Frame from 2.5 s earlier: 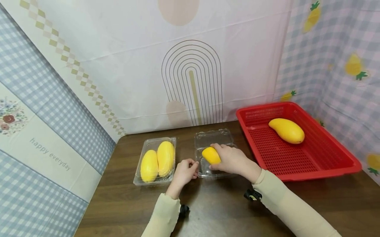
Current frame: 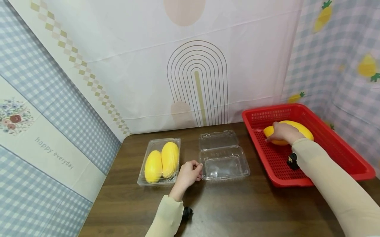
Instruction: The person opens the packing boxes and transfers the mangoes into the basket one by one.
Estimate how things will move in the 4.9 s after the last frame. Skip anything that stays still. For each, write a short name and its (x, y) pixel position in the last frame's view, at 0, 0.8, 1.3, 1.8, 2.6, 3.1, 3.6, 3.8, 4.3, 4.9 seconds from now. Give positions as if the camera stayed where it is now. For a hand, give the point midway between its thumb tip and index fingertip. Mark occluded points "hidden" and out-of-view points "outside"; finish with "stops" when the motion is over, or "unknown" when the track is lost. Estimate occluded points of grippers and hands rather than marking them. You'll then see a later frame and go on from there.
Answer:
right hand: (270, 132) (271, 128) (263, 116) (235, 114) (230, 137) (230, 137) (228, 121) (227, 114) (228, 118) (230, 137)

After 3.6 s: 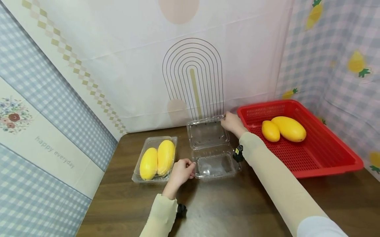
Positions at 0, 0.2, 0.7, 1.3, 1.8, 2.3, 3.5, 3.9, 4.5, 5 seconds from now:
clear plastic clamshell box: (213, 153) (213, 152) (213, 152) (214, 155) (215, 158) stops
left hand: (196, 166) (196, 166) (197, 165) (196, 164) (196, 163) (194, 163) (197, 179) (197, 176) stops
right hand: (224, 118) (223, 111) (223, 115) (225, 133) (228, 150) (229, 157) (229, 161) (228, 160) (228, 159) (235, 156)

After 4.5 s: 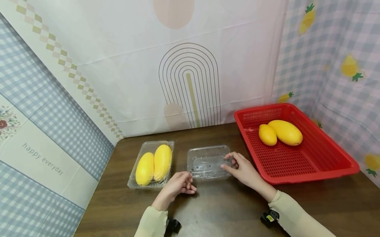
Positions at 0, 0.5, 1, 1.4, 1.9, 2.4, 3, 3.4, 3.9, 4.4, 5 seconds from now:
clear plastic clamshell box: (210, 163) (208, 163) (209, 163) (209, 164) (210, 162) (211, 150) (217, 149) stops
clear plastic clamshell box: (152, 165) (152, 165) (152, 165) (152, 165) (152, 165) (152, 165) (152, 165) (152, 165) (154, 164) (154, 165) (164, 168)
large yellow mango: (163, 163) (163, 163) (163, 163) (163, 163) (163, 163) (163, 163) (163, 163) (163, 163) (163, 162) (163, 163) (171, 168)
medium yellow mango: (145, 169) (145, 169) (145, 169) (145, 169) (145, 169) (145, 169) (145, 169) (145, 169) (146, 168) (146, 169) (155, 165)
left hand: (193, 179) (192, 178) (191, 178) (191, 178) (192, 177) (195, 161) (185, 160) (155, 159) (139, 170) (137, 171) (143, 164)
right hand: (225, 163) (232, 159) (232, 171) (232, 174) (232, 172) (231, 160) (202, 169) (183, 158) (173, 153) (174, 146) (188, 154)

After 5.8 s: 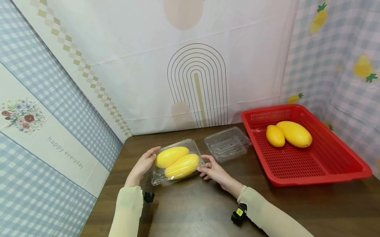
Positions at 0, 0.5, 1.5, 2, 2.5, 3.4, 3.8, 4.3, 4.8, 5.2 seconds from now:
large yellow mango: (182, 167) (183, 166) (186, 166) (190, 163) stops

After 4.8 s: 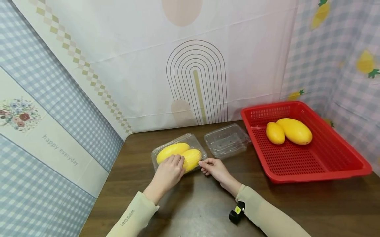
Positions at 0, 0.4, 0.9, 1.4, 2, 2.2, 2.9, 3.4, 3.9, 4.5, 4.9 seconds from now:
left hand: (186, 162) (184, 160) (179, 157) (173, 162) (174, 165) (174, 165) (176, 166) (177, 165) (177, 164) (175, 162) (159, 145)
right hand: (201, 165) (201, 165) (202, 165) (204, 162) (193, 170) (186, 173) (180, 173) (181, 172) (181, 173) (183, 175) (184, 181)

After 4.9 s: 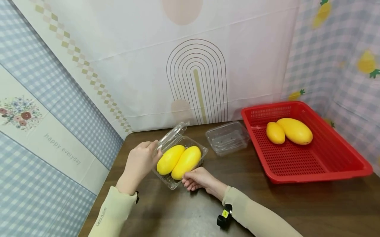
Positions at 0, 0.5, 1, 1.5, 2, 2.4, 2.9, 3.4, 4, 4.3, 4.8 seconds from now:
clear plastic clamshell box: (178, 159) (174, 160) (168, 162) (173, 165) stops
large yellow mango: (186, 163) (192, 164) (194, 162) (196, 160) stops
medium yellow mango: (170, 159) (174, 164) (176, 167) (179, 167) stops
left hand: (159, 145) (137, 141) (128, 164) (134, 184) (136, 183) (153, 174) (168, 177) stops
right hand: (184, 180) (196, 180) (203, 174) (207, 169) (208, 169) (208, 168) (208, 168) (207, 156) (197, 145) (194, 153) (192, 151)

